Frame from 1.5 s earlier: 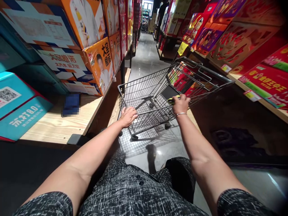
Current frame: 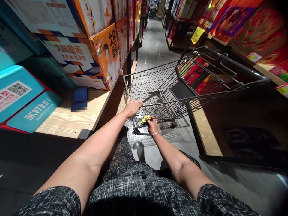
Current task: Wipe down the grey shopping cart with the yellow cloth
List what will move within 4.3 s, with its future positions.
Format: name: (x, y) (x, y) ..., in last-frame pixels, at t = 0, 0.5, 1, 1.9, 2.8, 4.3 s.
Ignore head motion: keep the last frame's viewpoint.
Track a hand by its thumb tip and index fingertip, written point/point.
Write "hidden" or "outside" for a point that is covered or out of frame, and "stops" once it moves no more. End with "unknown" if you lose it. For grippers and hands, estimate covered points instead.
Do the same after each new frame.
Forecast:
yellow cloth: (146, 120) (158, 107) (147, 123) (147, 96) (156, 96) (162, 112)
left hand: (141, 101)/(145, 106) (137, 99)/(139, 104) (147, 107)/(147, 100) (139, 106)/(142, 100) (146, 105)/(151, 96) (141, 105)/(147, 100)
right hand: (150, 126)/(146, 121) (162, 112)/(160, 105) (150, 126)/(147, 122) (152, 103)/(147, 96) (161, 103)/(155, 96) (166, 117)/(162, 111)

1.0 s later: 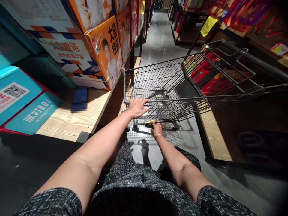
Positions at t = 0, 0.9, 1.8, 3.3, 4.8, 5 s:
yellow cloth: (150, 124) (150, 96) (159, 96) (166, 113) (179, 95) (177, 97)
left hand: (149, 108)/(149, 101) (141, 107)/(144, 100) (148, 106)/(154, 96) (143, 105)/(150, 100) (154, 107)/(158, 99) (161, 108)/(166, 95)
right hand: (153, 127)/(150, 122) (155, 104)/(149, 96) (164, 104)/(159, 96) (170, 118)/(165, 112) (180, 106)/(176, 94) (182, 106)/(176, 96)

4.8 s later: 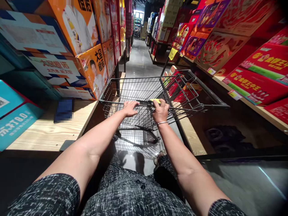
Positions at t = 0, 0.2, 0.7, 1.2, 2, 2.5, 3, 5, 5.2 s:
yellow cloth: (155, 102) (154, 104) (177, 107) (142, 123) (157, 121) (158, 123) (188, 116) (233, 101) (212, 105)
left hand: (137, 112)/(140, 106) (143, 113)/(146, 102) (144, 113)/(148, 107) (142, 110)/(148, 107) (142, 111)/(147, 107) (142, 112)/(146, 107) (142, 112)/(146, 107) (144, 113)/(148, 107) (144, 113)/(148, 107)
right hand: (157, 110)/(153, 101) (158, 110)/(153, 103) (174, 113)/(175, 104) (145, 128)/(140, 125) (160, 125)/(156, 121) (161, 128)/(156, 124) (183, 120)/(187, 113) (226, 111)/(239, 98) (204, 114)/(214, 103)

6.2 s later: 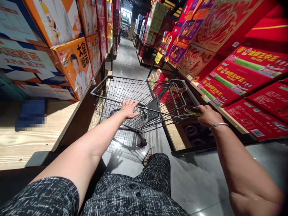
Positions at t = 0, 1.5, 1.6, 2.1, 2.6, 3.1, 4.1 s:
grey wire shopping cart: (139, 105) (152, 106) (152, 106) (145, 106) (138, 106) (140, 106) (143, 107)
yellow cloth: (194, 112) (187, 100) (192, 94) (154, 104) (166, 108) (178, 113) (191, 120)
left hand: (139, 113)/(137, 102) (156, 123)/(153, 110) (155, 123)/(153, 110) (145, 123)/(143, 109) (126, 124)/(131, 108) (128, 124)/(134, 108) (126, 124)/(132, 107)
right hand: (199, 116)/(195, 110) (193, 105)/(186, 95) (194, 101)/(190, 92) (156, 106)/(150, 103) unknown

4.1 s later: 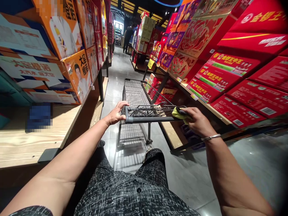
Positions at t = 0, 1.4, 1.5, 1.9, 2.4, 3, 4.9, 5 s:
grey wire shopping cart: (140, 105) hidden hidden (144, 105) (142, 104) (140, 103) (133, 94) (134, 94)
yellow cloth: (180, 113) (112, 107) (113, 107) (134, 111) (184, 113) (154, 117) hidden (166, 99)
right hand: (184, 118)/(178, 109) (116, 105)/(110, 105) (117, 105)/(110, 105) (140, 118)/(130, 116) (182, 122)/(180, 111) (153, 123)/(148, 121) unknown

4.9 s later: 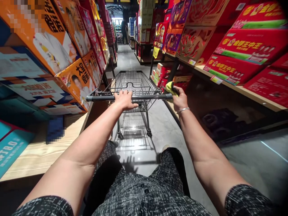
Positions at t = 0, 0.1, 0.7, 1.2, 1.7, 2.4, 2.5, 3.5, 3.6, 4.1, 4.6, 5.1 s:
grey wire shopping cart: (133, 93) (133, 93) (132, 99) (132, 98) (136, 99) (148, 109) (149, 109) (150, 113) (151, 114) (150, 122) (149, 120) (148, 116)
yellow cloth: hidden (173, 92) (168, 93) (158, 95) (142, 99) (125, 102) (120, 101) (135, 105) (129, 105) (121, 106) (129, 94) (125, 94)
left hand: (139, 105)/(133, 94) (140, 105)/(134, 94) (140, 111)/(136, 103) (126, 96)/(123, 91) (115, 92)/(117, 92) (113, 100)/(114, 103) (112, 100)/(113, 103) (107, 93)/(105, 100) (104, 91)/(104, 96) (109, 94)/(107, 89) (120, 98)/(106, 86) (124, 101)/(112, 88)

